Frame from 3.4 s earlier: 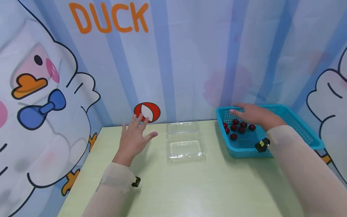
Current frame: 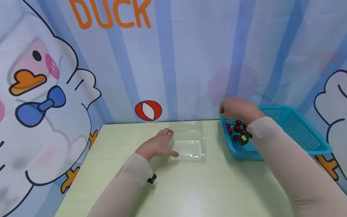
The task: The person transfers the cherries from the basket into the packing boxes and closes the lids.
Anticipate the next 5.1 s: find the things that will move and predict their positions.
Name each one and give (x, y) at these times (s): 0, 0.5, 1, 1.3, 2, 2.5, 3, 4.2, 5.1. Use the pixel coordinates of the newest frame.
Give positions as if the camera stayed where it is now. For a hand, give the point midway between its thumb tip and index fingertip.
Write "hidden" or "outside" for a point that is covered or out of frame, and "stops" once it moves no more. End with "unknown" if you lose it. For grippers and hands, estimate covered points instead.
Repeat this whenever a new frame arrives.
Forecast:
dark red cherry: (222, 110) (196, 134) (190, 147) (190, 150) (192, 153) stops
dark red cherry: (245, 126) (245, 126) (245, 126) (245, 126) (245, 126) (245, 126) (245, 126) (248, 127) (227, 108)
right hand: (221, 115) (193, 135) (188, 147) (188, 148) (204, 122) (235, 114) (237, 120) (242, 127) (221, 113)

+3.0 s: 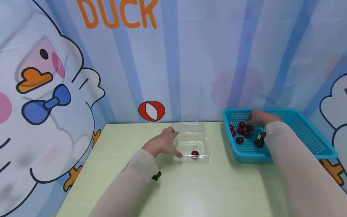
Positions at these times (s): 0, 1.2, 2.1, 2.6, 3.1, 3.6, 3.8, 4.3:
dark red cherry: (249, 128) (252, 129) (231, 110) (203, 132) (197, 145) (199, 149) stops
right hand: (240, 122) (246, 129) (225, 115) (199, 134) (195, 145) (194, 145) (195, 140) (217, 118)

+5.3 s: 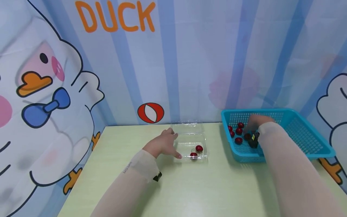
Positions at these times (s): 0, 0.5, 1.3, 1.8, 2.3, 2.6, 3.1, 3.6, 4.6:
dark red cherry: (247, 137) (247, 137) (236, 117) (202, 126) (190, 144) (190, 147) stops
right hand: (241, 133) (241, 135) (232, 116) (198, 129) (187, 144) (188, 147) (196, 128) (226, 119) (233, 124)

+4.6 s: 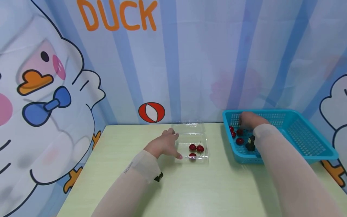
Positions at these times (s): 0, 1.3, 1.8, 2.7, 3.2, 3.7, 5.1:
dark red cherry: (241, 125) (190, 139) (186, 151) (188, 157) stops
dark red cherry: (240, 131) (240, 131) (240, 131) (240, 131) (240, 131) (241, 130) (233, 109)
right hand: (234, 125) (188, 139) (184, 151) (211, 121) (232, 123) (233, 130) (226, 114)

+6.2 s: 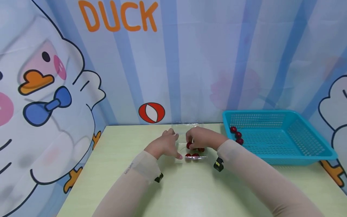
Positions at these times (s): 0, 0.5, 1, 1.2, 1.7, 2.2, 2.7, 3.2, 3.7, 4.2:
dark red cherry: (240, 141) (240, 141) (240, 141) (240, 141) (240, 141) (241, 142) (242, 134) (233, 122) (208, 125) (185, 145)
right hand: (187, 144) (190, 145) (211, 123) (221, 122) (231, 135) (233, 140) (236, 133) (228, 121) (203, 126) (184, 143)

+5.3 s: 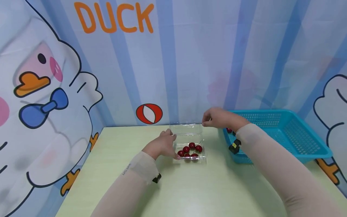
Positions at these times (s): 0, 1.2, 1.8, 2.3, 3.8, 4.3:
dark red cherry: hidden (236, 132) (234, 115) (211, 114) (180, 147) (181, 147)
right hand: (200, 124) (229, 130) (229, 117) (204, 119) (181, 145) (190, 133)

